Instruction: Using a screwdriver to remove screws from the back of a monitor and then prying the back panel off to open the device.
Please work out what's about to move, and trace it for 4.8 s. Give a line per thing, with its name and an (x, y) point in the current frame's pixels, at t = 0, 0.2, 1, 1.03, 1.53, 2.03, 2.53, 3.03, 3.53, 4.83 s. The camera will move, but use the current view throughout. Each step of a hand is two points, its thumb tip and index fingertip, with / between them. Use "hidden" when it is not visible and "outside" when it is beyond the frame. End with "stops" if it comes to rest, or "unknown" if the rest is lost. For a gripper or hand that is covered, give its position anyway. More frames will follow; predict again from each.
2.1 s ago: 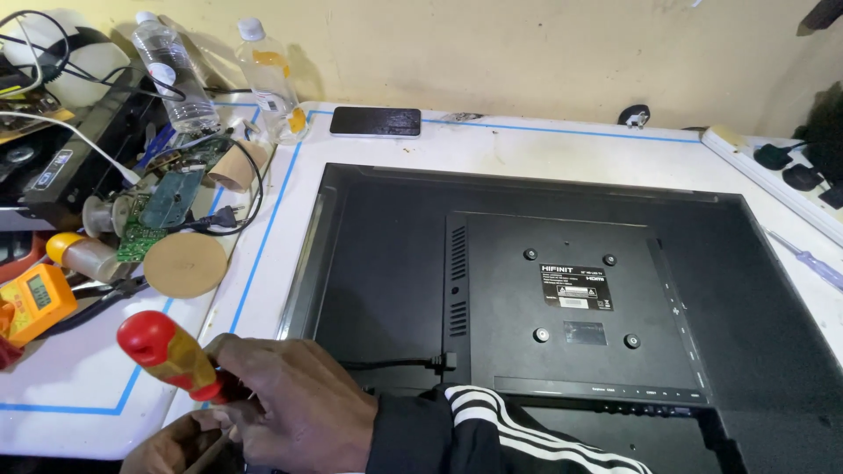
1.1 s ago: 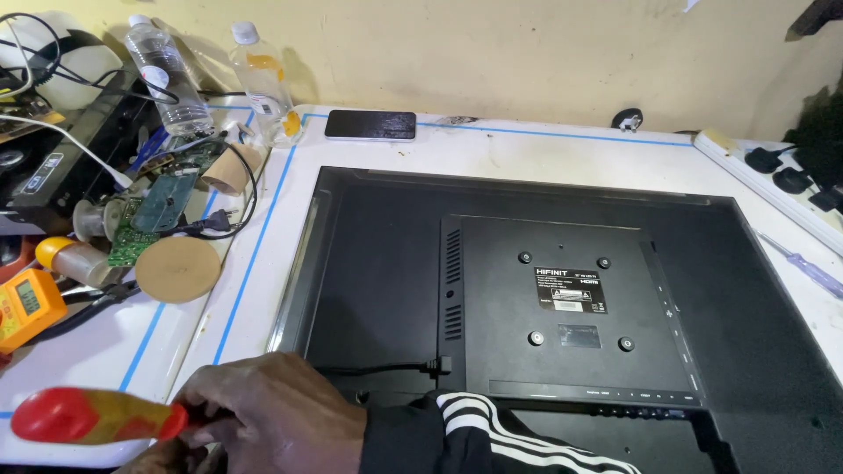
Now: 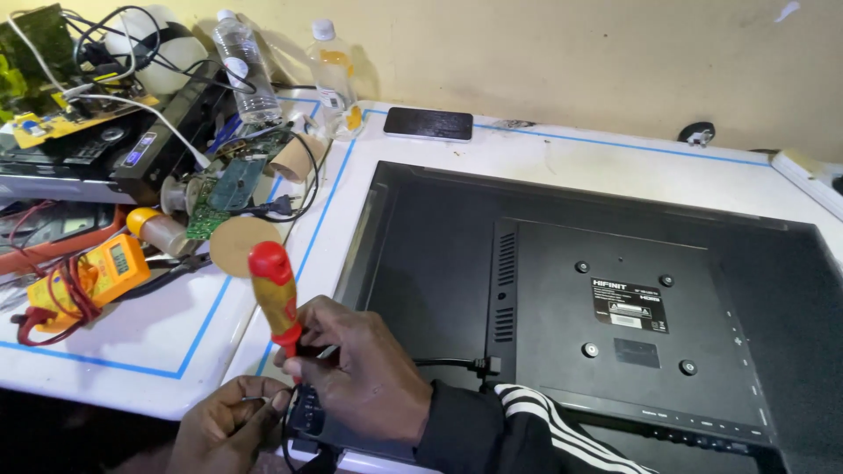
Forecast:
red and yellow screwdriver: (279, 309) (284, 307) (314, 308) (319, 307) (528, 242) (693, 215) (672, 234) (672, 233) (672, 234) (543, 235)
black power cord: (428, 362) (433, 363) (443, 361) (445, 361) (356, 357) (351, 355) (341, 352) (341, 353) (340, 354) (388, 386)
left hand: (285, 394)/(287, 396) (286, 396)/(287, 394) (292, 399)/(301, 405) (294, 399)/(300, 404) (291, 397)/(286, 406) (283, 393)/(270, 407) (252, 365)/(258, 384) unknown
right hand: (283, 363)/(280, 340) (281, 361)/(278, 337) (305, 357)/(297, 329) (310, 358)/(303, 329) (478, 299)/(483, 269) (624, 254)/(637, 223) (614, 268)/(626, 239) (616, 271)/(625, 239) (615, 268)/(626, 243) (514, 261)/(516, 251)

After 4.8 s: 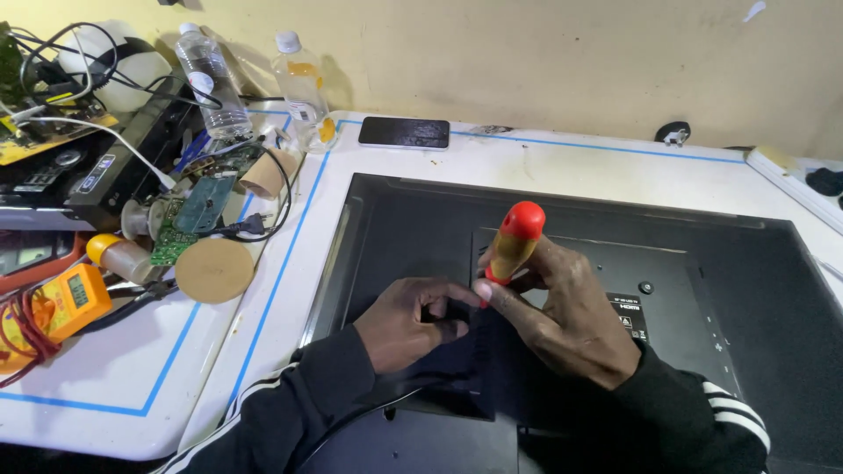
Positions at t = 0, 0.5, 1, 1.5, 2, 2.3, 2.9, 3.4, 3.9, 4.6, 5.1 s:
red and yellow screwdriver: (510, 254) (507, 251) (727, 185) (734, 165) (627, 143) (572, 141) (530, 139) (529, 134) (533, 139) (528, 148) (528, 139)
left hand: (462, 327)/(481, 311) (469, 322)/(481, 313) (469, 321)/(478, 309) (498, 257)/(492, 231) (515, 239)/(490, 222) (511, 240)/(502, 212) (510, 224)/(500, 229) (508, 216)/(495, 227) stops
right hand: (481, 283)/(485, 271) (495, 283)/(484, 191) (677, 218)/(732, 139) (702, 176)/(768, 131) (604, 154)/(646, 119) (555, 151)/(584, 119) (510, 153)/(517, 141) (529, 149)/(510, 122) (508, 151)/(525, 134) (516, 158)/(512, 146) (515, 143)/(504, 130)

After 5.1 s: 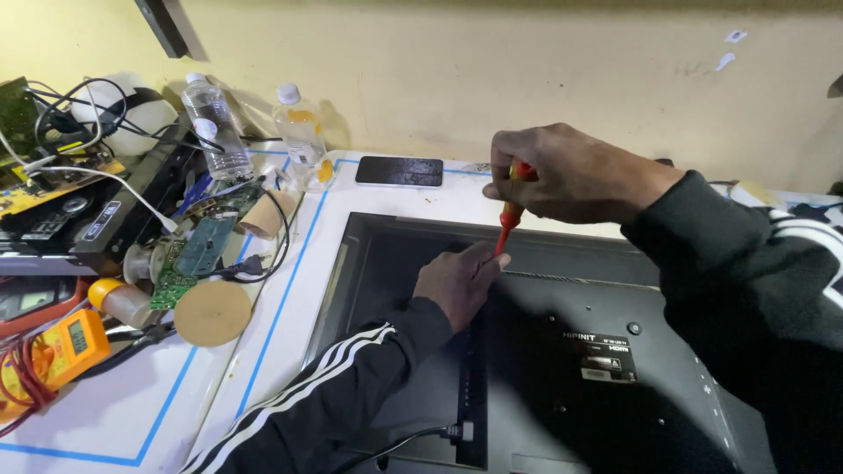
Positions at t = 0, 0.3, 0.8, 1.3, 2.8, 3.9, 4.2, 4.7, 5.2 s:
red and yellow screwdriver: (516, 194) (506, 199) (511, 210) (523, 215) (518, 186) (788, 216) (823, 229) (812, 228) (760, 235)
left hand: (500, 260)/(488, 268) (501, 260)/(487, 268) (502, 262)/(486, 270) (505, 262)/(492, 269) (494, 269)/(483, 265) (519, 250)/(484, 272) (512, 249)/(489, 267) (502, 255)/(478, 274) (448, 260)/(451, 269)
right hand: (504, 198)/(493, 184) (503, 217)/(492, 196) (498, 215)/(508, 205) (505, 203)/(532, 203) (487, 253)/(492, 219) (731, 224)/(735, 231) (791, 226)/(778, 235) (757, 234)/(749, 235) (709, 247)/(708, 244)

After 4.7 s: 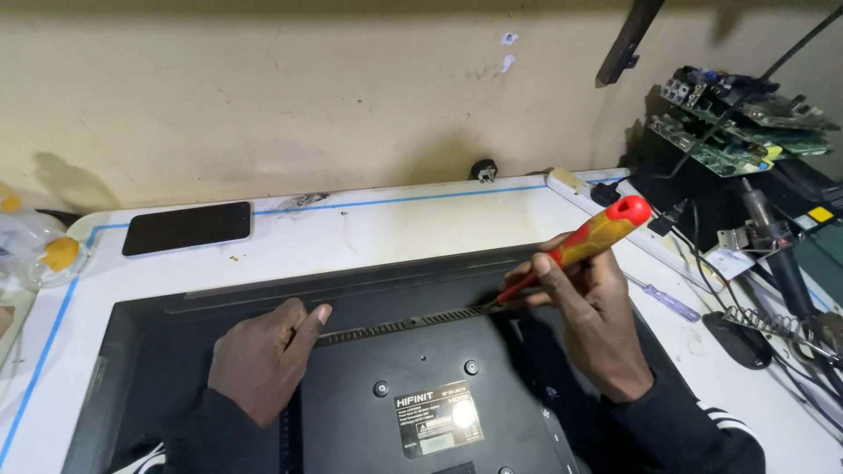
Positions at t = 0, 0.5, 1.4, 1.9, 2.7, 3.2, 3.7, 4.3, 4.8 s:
red and yellow screwdriver: (584, 244) (543, 259) (353, 254) (318, 262) (252, 278) (216, 304) (256, 261) (281, 280) (269, 266)
left hand: (318, 316)/(292, 348) (225, 360)/(240, 364) unknown
right hand: (540, 259)/(538, 255) (503, 280)/(504, 274) (318, 270)/(325, 277) unknown

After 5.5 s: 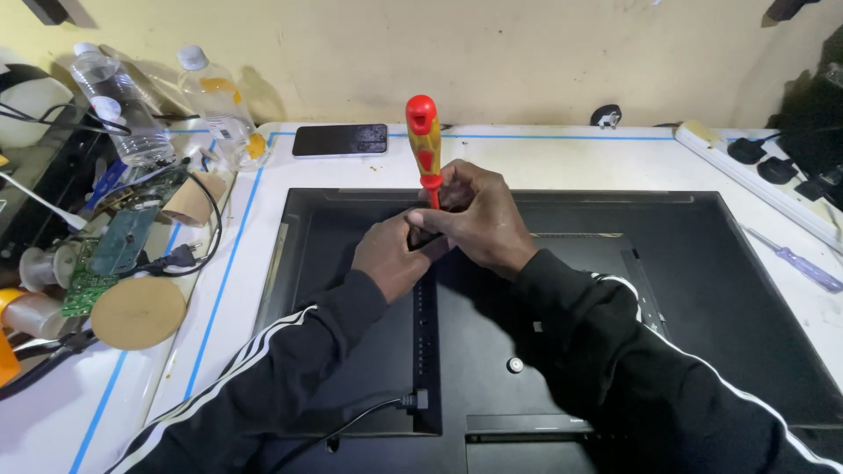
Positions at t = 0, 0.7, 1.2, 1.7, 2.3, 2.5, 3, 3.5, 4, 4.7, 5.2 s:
red and yellow screwdriver: (427, 150) (442, 143) (491, 119) (464, 141) (472, 132) (467, 137) (491, 135) (522, 138) (526, 139) (483, 154) (482, 154)
left hand: (452, 235)/(437, 236) (454, 239)/(431, 236) (440, 242)/(434, 223) (420, 232)/(427, 221) (421, 231)/(426, 217) (423, 230)/(435, 222) (430, 230)/(437, 231) (443, 223)/(434, 239) (449, 210)/(433, 228) (434, 205)/(439, 221) (437, 219)/(437, 229)
right hand: (411, 215)/(428, 196) (419, 219)/(421, 200) (441, 197)/(448, 174) (433, 215)/(434, 191) (433, 207)/(435, 184) (431, 210)/(434, 189) (446, 204)/(453, 184) (468, 203)/(476, 180) (470, 206)/(480, 184) (438, 219)/(444, 199) (442, 219)/(451, 195)

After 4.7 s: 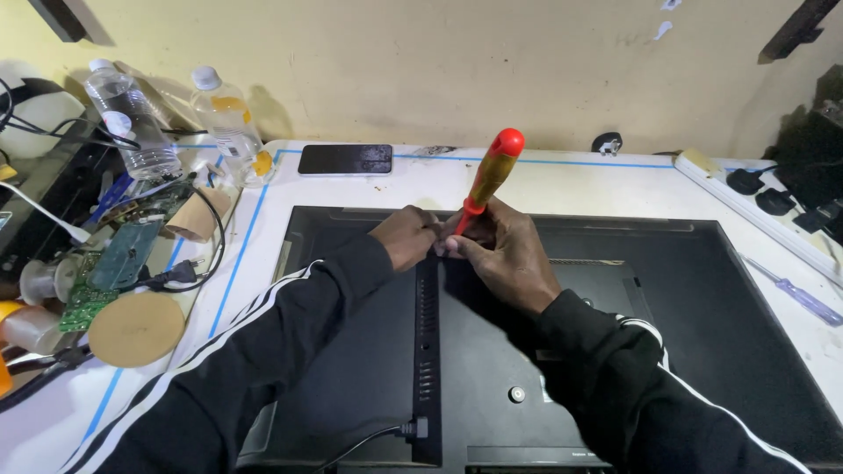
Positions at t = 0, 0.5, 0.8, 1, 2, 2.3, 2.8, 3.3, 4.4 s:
red and yellow screwdriver: (489, 180) (488, 180) (515, 177) (550, 172) (598, 190) (584, 181) (545, 184) (550, 181) (540, 185)
left hand: (438, 226)/(442, 242) (440, 239)/(439, 249) (447, 236)/(443, 255) (442, 254)/(435, 257) (448, 245)/(444, 259) (445, 244)/(445, 263) (446, 253)/(447, 250) (365, 213)/(375, 225) (136, 353)/(143, 321)
right hand: (443, 243)/(449, 223) (447, 243)/(456, 219) (462, 232)/(470, 213) (479, 225)/(491, 206) (522, 236)/(534, 219) (502, 234)/(514, 216) (472, 237)/(482, 221) (473, 234)/(486, 218) (477, 235)/(486, 226)

